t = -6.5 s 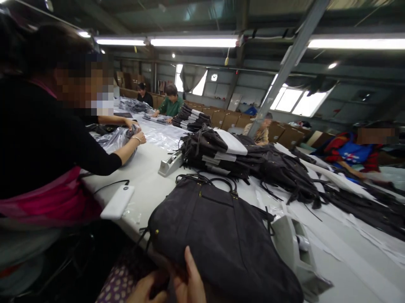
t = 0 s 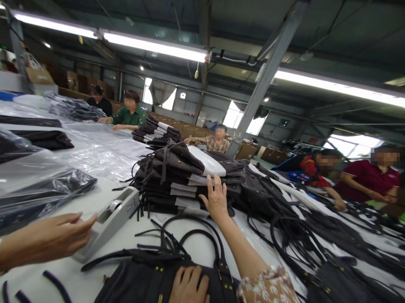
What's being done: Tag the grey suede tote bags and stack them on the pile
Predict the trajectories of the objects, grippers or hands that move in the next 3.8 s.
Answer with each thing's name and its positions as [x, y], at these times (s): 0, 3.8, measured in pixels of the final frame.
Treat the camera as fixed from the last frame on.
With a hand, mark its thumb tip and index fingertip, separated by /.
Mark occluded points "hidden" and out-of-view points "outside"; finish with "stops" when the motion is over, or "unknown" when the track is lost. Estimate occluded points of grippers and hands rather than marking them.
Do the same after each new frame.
right hand: [203, 195]/[208, 179] [201, 289]/[201, 271]

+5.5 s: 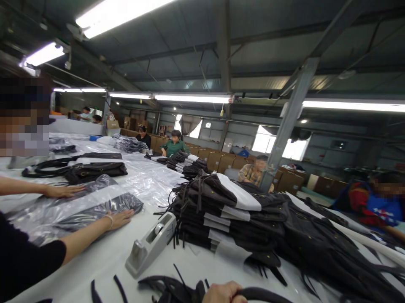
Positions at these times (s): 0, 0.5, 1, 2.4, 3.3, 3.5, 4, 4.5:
dark grey suede tote bag: hidden [181, 296] outside outside outside outside outside outside
white serrated tag strip: hidden hidden [221, 295] [225, 299] outside outside outside outside

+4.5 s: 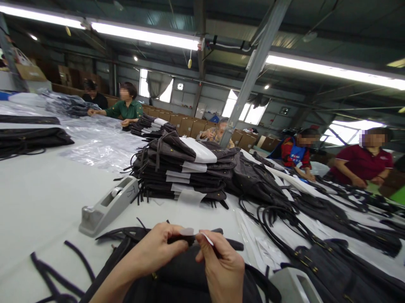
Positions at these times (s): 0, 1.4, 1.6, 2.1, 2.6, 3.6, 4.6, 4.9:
dark grey suede tote bag: [180, 282] [193, 281] [195, 282] [192, 281] [191, 286] [194, 268] [183, 252] [186, 259]
white serrated tag strip: [197, 237] [203, 234] [203, 233] [199, 232] [198, 244] [213, 173] [212, 173] [207, 180]
left hand: [188, 243]/[190, 253] [197, 235]/[201, 238] [197, 234]/[201, 237] [197, 234]/[201, 233] [195, 236]/[201, 241] [193, 251]/[191, 231] [174, 211]/[175, 212] [172, 192]/[179, 186]
right hand: [198, 233]/[197, 230] [201, 230]/[202, 247] [201, 231]/[198, 240] [201, 230]/[195, 232] [207, 229]/[201, 231] [219, 161]/[217, 163] [211, 156]/[211, 161] [208, 158]/[207, 163]

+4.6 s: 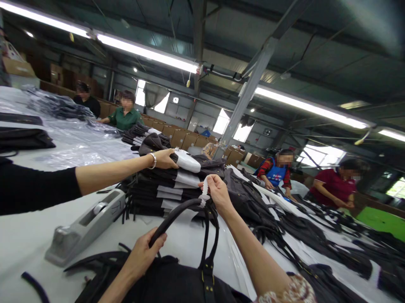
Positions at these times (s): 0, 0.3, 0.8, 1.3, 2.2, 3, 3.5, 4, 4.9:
dark grey suede tote bag: [174, 284] [179, 294] [189, 301] [176, 292] outside outside outside outside outside
white serrated tag strip: [205, 190] [201, 198] [201, 197] [198, 182] [189, 198] stops
left hand: [165, 233]/[166, 234] [167, 211]/[172, 204] [209, 208]/[200, 218] [194, 193]/[193, 192] [159, 226]/[162, 223] [177, 225]/[178, 230] [163, 235]/[175, 232] outside/[111, 283] outside
right hand: [207, 175]/[206, 179] [205, 178]/[204, 183] [212, 180]/[208, 186] [215, 201]/[211, 195] [199, 254]/[195, 246] [199, 255]/[194, 259] [200, 255]/[194, 255] [199, 256]/[193, 257] outside

